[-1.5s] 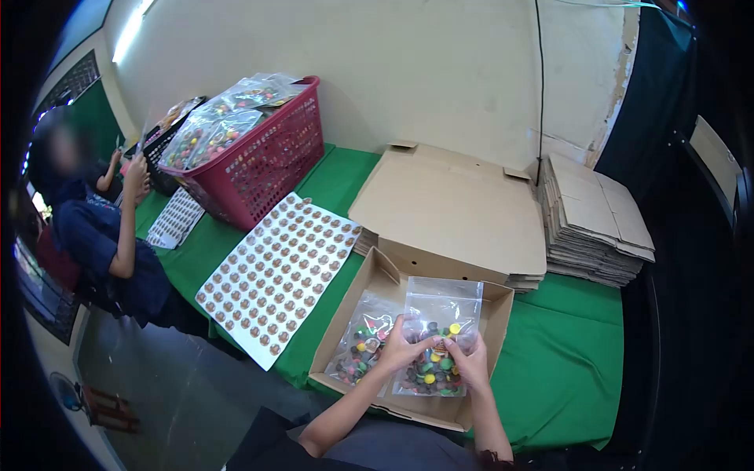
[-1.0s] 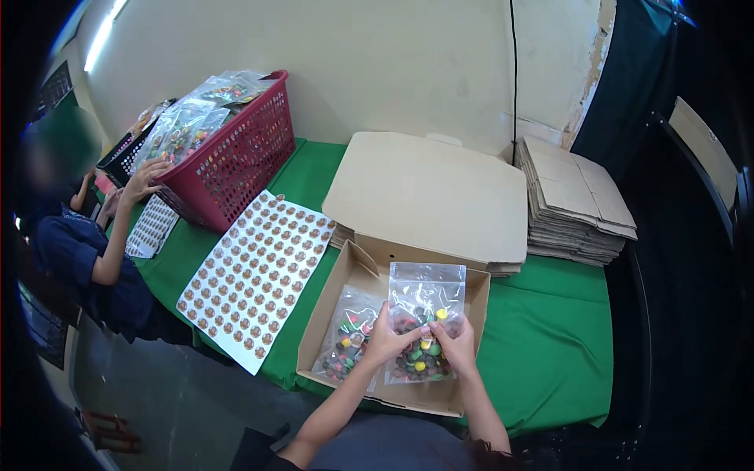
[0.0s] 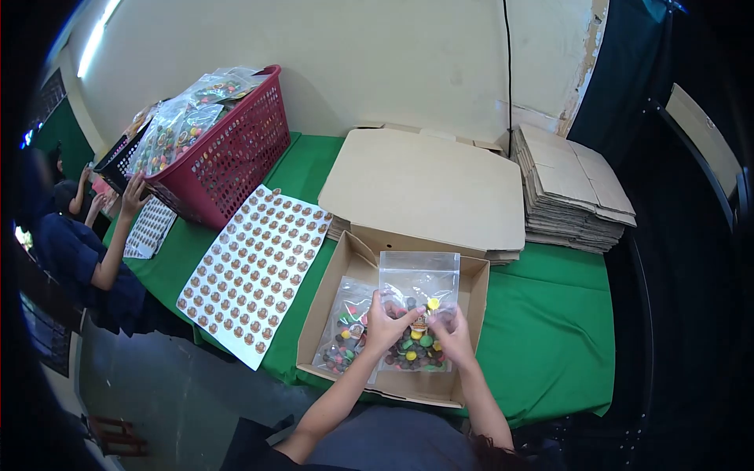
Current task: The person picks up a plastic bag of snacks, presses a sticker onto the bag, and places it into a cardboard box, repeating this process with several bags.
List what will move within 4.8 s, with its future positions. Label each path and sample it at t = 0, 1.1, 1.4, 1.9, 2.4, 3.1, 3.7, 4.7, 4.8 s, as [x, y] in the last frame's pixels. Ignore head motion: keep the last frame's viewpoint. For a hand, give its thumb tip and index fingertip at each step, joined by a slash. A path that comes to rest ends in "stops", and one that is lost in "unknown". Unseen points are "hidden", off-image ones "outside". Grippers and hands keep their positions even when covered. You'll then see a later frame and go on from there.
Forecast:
clear zip bag of colorful snacks: [418, 313] [422, 315] [426, 315] [426, 315] [425, 316] [417, 336] [400, 350] [407, 352] [407, 353]
left hand: [419, 310]/[392, 298] [424, 312]/[398, 297] [426, 321]/[404, 298] [428, 326]/[406, 302] [416, 303]/[407, 296] [417, 298]/[415, 294] [415, 309]/[414, 305] [405, 314]/[399, 309] [400, 312]/[394, 306]
right hand: [428, 319]/[436, 307] [425, 329]/[438, 306] [431, 324]/[440, 307] [433, 324]/[446, 302] [438, 320]/[445, 306] [442, 297]/[451, 288] [424, 309]/[425, 307] [438, 321]/[438, 318] [442, 319]/[443, 316]

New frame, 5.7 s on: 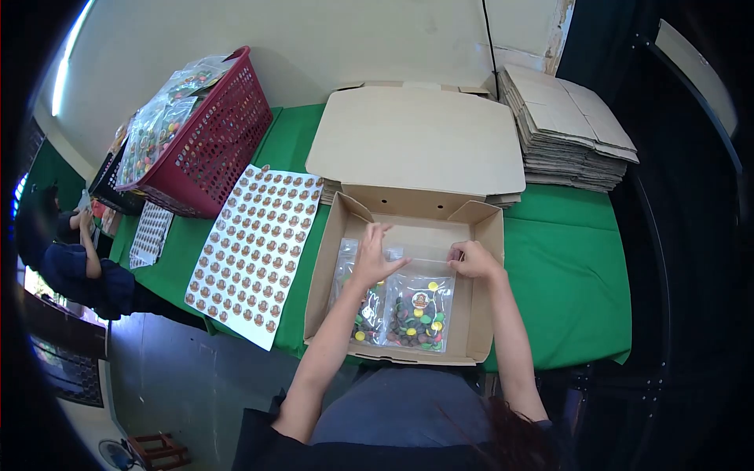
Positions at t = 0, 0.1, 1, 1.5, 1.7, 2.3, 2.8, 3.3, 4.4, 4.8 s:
clear zip bag of colorful snacks: [421, 307] [427, 282] [418, 277] [427, 291] [427, 290] [419, 285] [423, 276] [415, 255] [351, 304] [324, 304]
left hand: [407, 259]/[394, 236] [420, 254]/[400, 223] [395, 240]/[416, 236] [416, 250]/[418, 250] [417, 251]/[419, 250] [404, 241]/[406, 244] [394, 232]/[401, 238] [430, 274]/[416, 239] [345, 314]/[344, 302] [313, 304]/[309, 306]
right hand: [451, 265]/[452, 261] [448, 243]/[450, 242] [431, 236]/[434, 234] [426, 248]/[426, 245] [424, 251]/[427, 248] [437, 244]/[437, 244] [448, 235]/[441, 238] [457, 229]/[437, 224] [355, 311]/[364, 304] [318, 314]/[336, 302]

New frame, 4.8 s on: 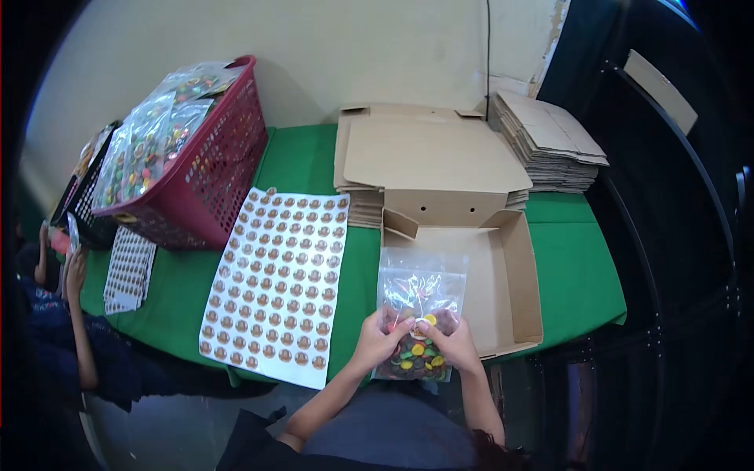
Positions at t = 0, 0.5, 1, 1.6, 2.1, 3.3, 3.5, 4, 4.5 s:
clear zip bag of colorful snacks: [419, 318] [472, 317] [504, 303] [457, 309] [507, 296] [505, 270] [499, 274] [500, 280] [505, 270]
left hand: [410, 321]/[401, 325] [417, 328]/[415, 316] [377, 310]/[381, 298] [448, 321]/[438, 290] [505, 307]/[490, 285] [492, 252]/[491, 253] [489, 249]/[486, 251] [490, 255]/[486, 259] [498, 257]/[461, 236]
right hand: [420, 329]/[427, 315] [482, 352]/[499, 332] [526, 345]/[529, 329] [531, 365]/[496, 333] [515, 303]/[511, 291] [510, 251]/[499, 246] [496, 249]/[489, 249] [505, 251]/[505, 252] [522, 244]/[514, 246]

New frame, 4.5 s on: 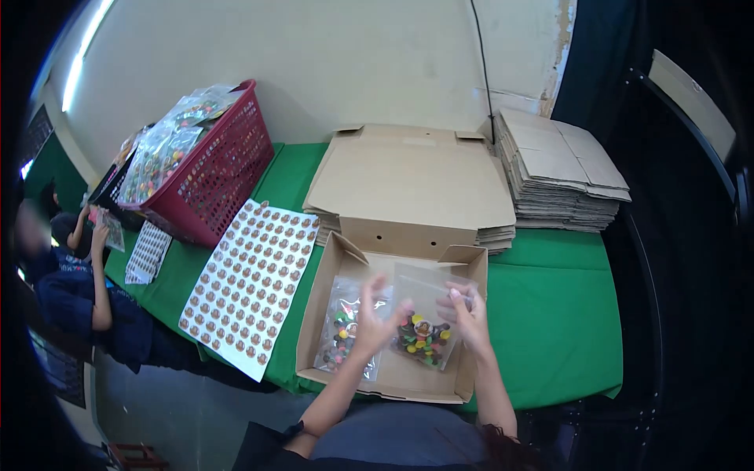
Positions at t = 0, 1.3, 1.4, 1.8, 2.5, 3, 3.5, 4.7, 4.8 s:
clear zip bag of colorful snacks: [426, 320] [434, 347] [466, 323] [379, 321] [404, 317] [432, 312] [449, 319] [301, 404] [264, 418]
left hand: [409, 306]/[379, 274] [351, 324]/[361, 323] [317, 304]/[330, 299] [415, 348]/[393, 308] [400, 327]/[391, 325] [397, 357]/[394, 332] [401, 382]/[388, 358] outside/[252, 441] outside/[255, 444]
right hand: [453, 294]/[449, 295] [469, 340]/[470, 345] [494, 321]/[495, 328] [388, 405]/[383, 373] [424, 337]/[433, 315] [459, 366]/[462, 327] [469, 356]/[476, 337] [335, 467]/[331, 443] [302, 466]/[301, 442]

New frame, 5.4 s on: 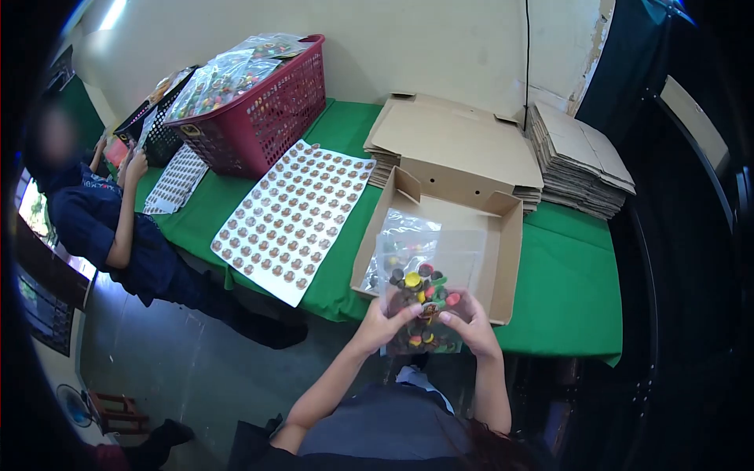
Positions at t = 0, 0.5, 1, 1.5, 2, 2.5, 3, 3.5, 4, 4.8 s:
clear zip bag of colorful snacks: [428, 294] [456, 258] [457, 259] [459, 268] [466, 271] stops
clear zip bag of colorful snacks: hidden hidden hidden hidden hidden hidden [212, 84] [212, 84] [212, 84] [195, 102]
left hand: [418, 309]/[417, 288] [460, 245]/[436, 233] [433, 294]/[435, 244] [443, 289]/[435, 248] [429, 275]/[414, 246] [262, 331]/[248, 323] [222, 365]/[215, 359] [220, 286]/[215, 278] [188, 174]/[188, 170] [196, 128]/[205, 118]
right hand: [442, 316]/[443, 292] [478, 262]/[493, 230] [448, 287]/[447, 247] [462, 304]/[449, 267] [456, 307]/[452, 279] [282, 312]/[276, 301] [259, 290]/[247, 276] [252, 286]/[246, 271] [251, 237]/[250, 224] [277, 271]/[288, 265]

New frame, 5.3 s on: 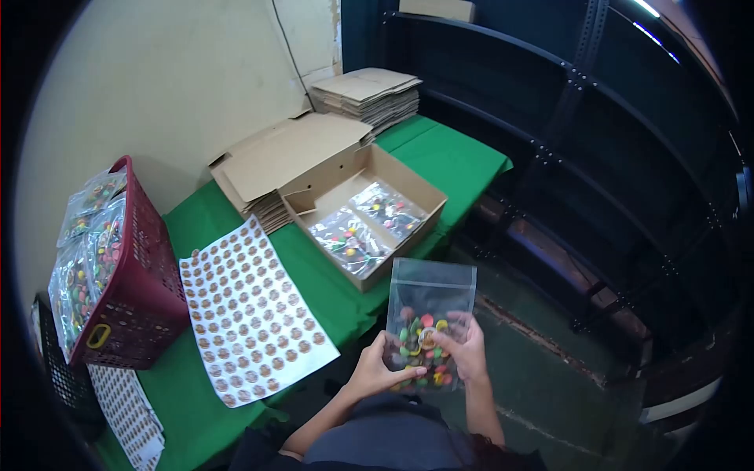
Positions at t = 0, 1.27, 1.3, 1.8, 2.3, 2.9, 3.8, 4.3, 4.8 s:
clear zip bag of colorful snacks: [429, 326] [453, 223] [451, 220] [406, 191] [411, 183] [409, 177] [373, 165] stops
left hand: [421, 371]/[400, 347] [452, 225]/[434, 216] [449, 221]/[431, 212] [411, 199]/[382, 199] [415, 192]/[388, 190] [378, 169]/[372, 174] [368, 165]/[356, 169] [366, 171]/[346, 173] [367, 169]/[345, 172]
right hand: [435, 336]/[449, 317] [456, 233]/[467, 220] [453, 229]/[464, 217] [411, 197]/[404, 184] [411, 186]/[404, 178] [409, 186]/[391, 180] [369, 167]/[366, 163] stops

